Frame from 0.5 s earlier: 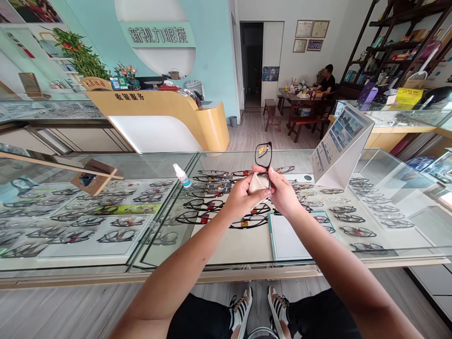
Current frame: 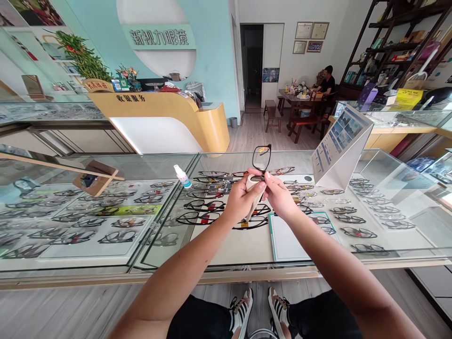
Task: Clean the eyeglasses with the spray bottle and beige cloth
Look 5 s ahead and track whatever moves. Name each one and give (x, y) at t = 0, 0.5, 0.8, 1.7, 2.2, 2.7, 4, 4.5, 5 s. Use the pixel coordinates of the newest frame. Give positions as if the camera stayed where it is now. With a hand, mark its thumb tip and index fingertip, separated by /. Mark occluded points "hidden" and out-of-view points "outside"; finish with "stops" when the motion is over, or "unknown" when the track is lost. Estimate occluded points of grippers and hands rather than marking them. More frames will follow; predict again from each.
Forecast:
black-framed eyeglasses: (261, 169) (264, 171) (268, 169) (265, 170) (268, 170) (273, 168) (290, 155) (275, 172) (264, 181)
beige cleaning cloth: (254, 192) (255, 195) (261, 191) (260, 188) (259, 197) (250, 188) (232, 191) hidden hidden
left hand: (270, 185)/(263, 184) (262, 178)/(269, 182) (272, 192)/(274, 181) (273, 191)/(270, 181) (257, 172)/(261, 185) (248, 176)/(246, 175) (237, 169)/(237, 168) (249, 175)/(236, 149) (261, 188)/(252, 162)
right hand: (264, 171)/(246, 176) (268, 171)/(250, 174) (271, 166)/(253, 169) (269, 169)/(250, 175) (271, 167)/(257, 175) (274, 166)/(262, 177) (294, 156)/(278, 161) (279, 168)/(272, 186) (269, 179)/(269, 195)

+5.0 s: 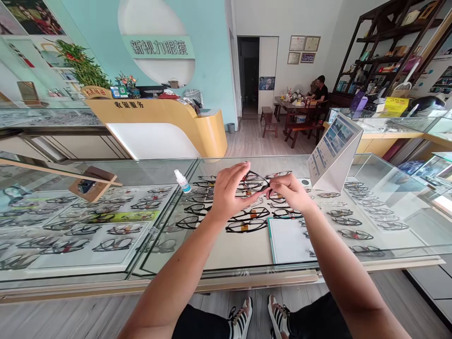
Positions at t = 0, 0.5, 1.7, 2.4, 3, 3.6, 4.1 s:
black-framed eyeglasses: (263, 185) (252, 171) (251, 168) (274, 101) (273, 109) (278, 108) (278, 108)
left hand: (261, 191)/(252, 166) (247, 177)/(225, 158) (246, 174)/(225, 158) (264, 125)/(217, 77) (264, 126)/(232, 81) (273, 131)/(235, 84) (271, 128)/(236, 82)
right hand: (268, 182)/(269, 198) (265, 185)/(279, 162) (263, 178)/(276, 161) (300, 126)/(330, 72) (295, 127)/(311, 97) (300, 130)/(317, 91) (299, 131)/(316, 91)

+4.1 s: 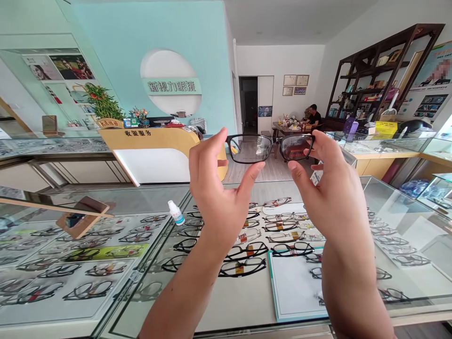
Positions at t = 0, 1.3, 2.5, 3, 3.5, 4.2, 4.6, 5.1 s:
black-framed eyeglasses: (271, 147) (257, 143) (260, 144) (262, 144) (263, 145) (259, 144) (262, 145) (267, 149)
left hand: (265, 166)/(229, 128) (252, 158)/(211, 124) (255, 164)/(209, 125) (256, 163)/(215, 122) (255, 162)/(210, 125) (256, 164)/(201, 123) (258, 162)/(211, 120) (264, 166)/(231, 125)
right hand: (294, 167)/(306, 130) (294, 164)/(298, 119) (320, 143)/(303, 131) (318, 140)/(306, 137) (321, 139)/(304, 143) (314, 137)/(300, 131) (314, 141)/(299, 137) (302, 145)/(291, 136)

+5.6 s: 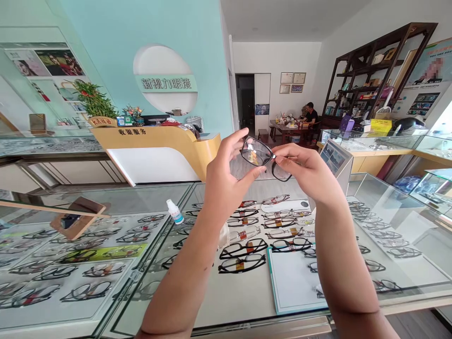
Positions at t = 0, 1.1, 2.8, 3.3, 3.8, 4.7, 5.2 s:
black-framed eyeglasses: (267, 158) (258, 145) (273, 206) stops
clear pink-framed eyeglasses: (275, 199) hidden hidden hidden (275, 191) (247, 193) (257, 194)
left hand: (269, 168)/(248, 130) (268, 156)/(263, 165) unknown
right hand: (275, 159)/(271, 164) (267, 166)/(256, 164) (284, 161)/(311, 183) (294, 149)/(319, 180) (287, 178)/(289, 176) (264, 189)/(258, 188) (257, 201)/(260, 205)

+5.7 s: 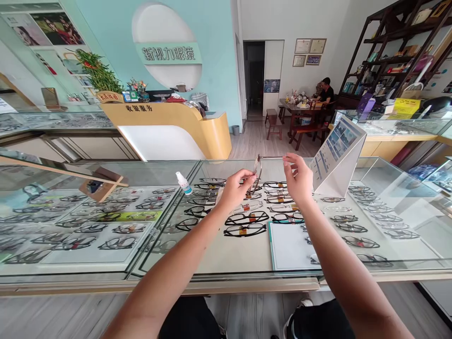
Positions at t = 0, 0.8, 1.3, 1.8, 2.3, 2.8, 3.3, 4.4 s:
small white spray bottle: (184, 184) (184, 184) (184, 184) (184, 184) (181, 177) (198, 167) (229, 172) (233, 180)
clear pink-framed eyeglasses: (256, 175) (248, 170) (254, 175) (261, 173) (265, 171) (272, 165) (268, 166) (255, 174)
left hand: (258, 176)/(255, 179) (248, 174)/(247, 178) (254, 180)/(252, 182) (229, 167)/(227, 163) (202, 178)/(193, 175) (200, 159)/(189, 142) (232, 165)/(235, 155) (237, 169)/(242, 179)
right hand: (286, 163)/(284, 158) (273, 180)/(267, 171) (250, 190)/(249, 176) (255, 186)/(252, 178) (258, 183)/(256, 176) (263, 177)/(262, 172) (261, 176)/(258, 173) (257, 180)/(248, 180)

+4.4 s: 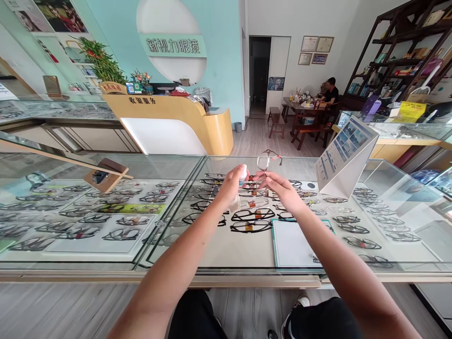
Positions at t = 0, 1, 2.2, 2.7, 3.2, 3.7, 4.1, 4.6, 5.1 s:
beige cleaning cloth: (234, 203) (234, 203) (230, 198) (237, 180) (245, 181) (248, 196) (250, 197) (252, 201) (256, 204)
small white spray bottle: (242, 175) (190, 166) (194, 177) stops
clear pink-framed eyeglasses: (263, 170) (274, 168) (273, 165) (272, 167) (270, 168) stops
left hand: (244, 165)/(248, 176) (200, 169)/(195, 164) (226, 191)/(222, 191) (231, 171)/(226, 165) (242, 177)/(235, 169) (245, 187)/(244, 175) (256, 186)/(247, 190) (258, 189)/(253, 195) (261, 190)/(259, 193)
right hand: (265, 176)/(255, 177) (274, 171)/(265, 170) (273, 169)/(264, 169) (271, 170)/(264, 170) (271, 171)/(262, 172) (271, 175)/(260, 178) stops

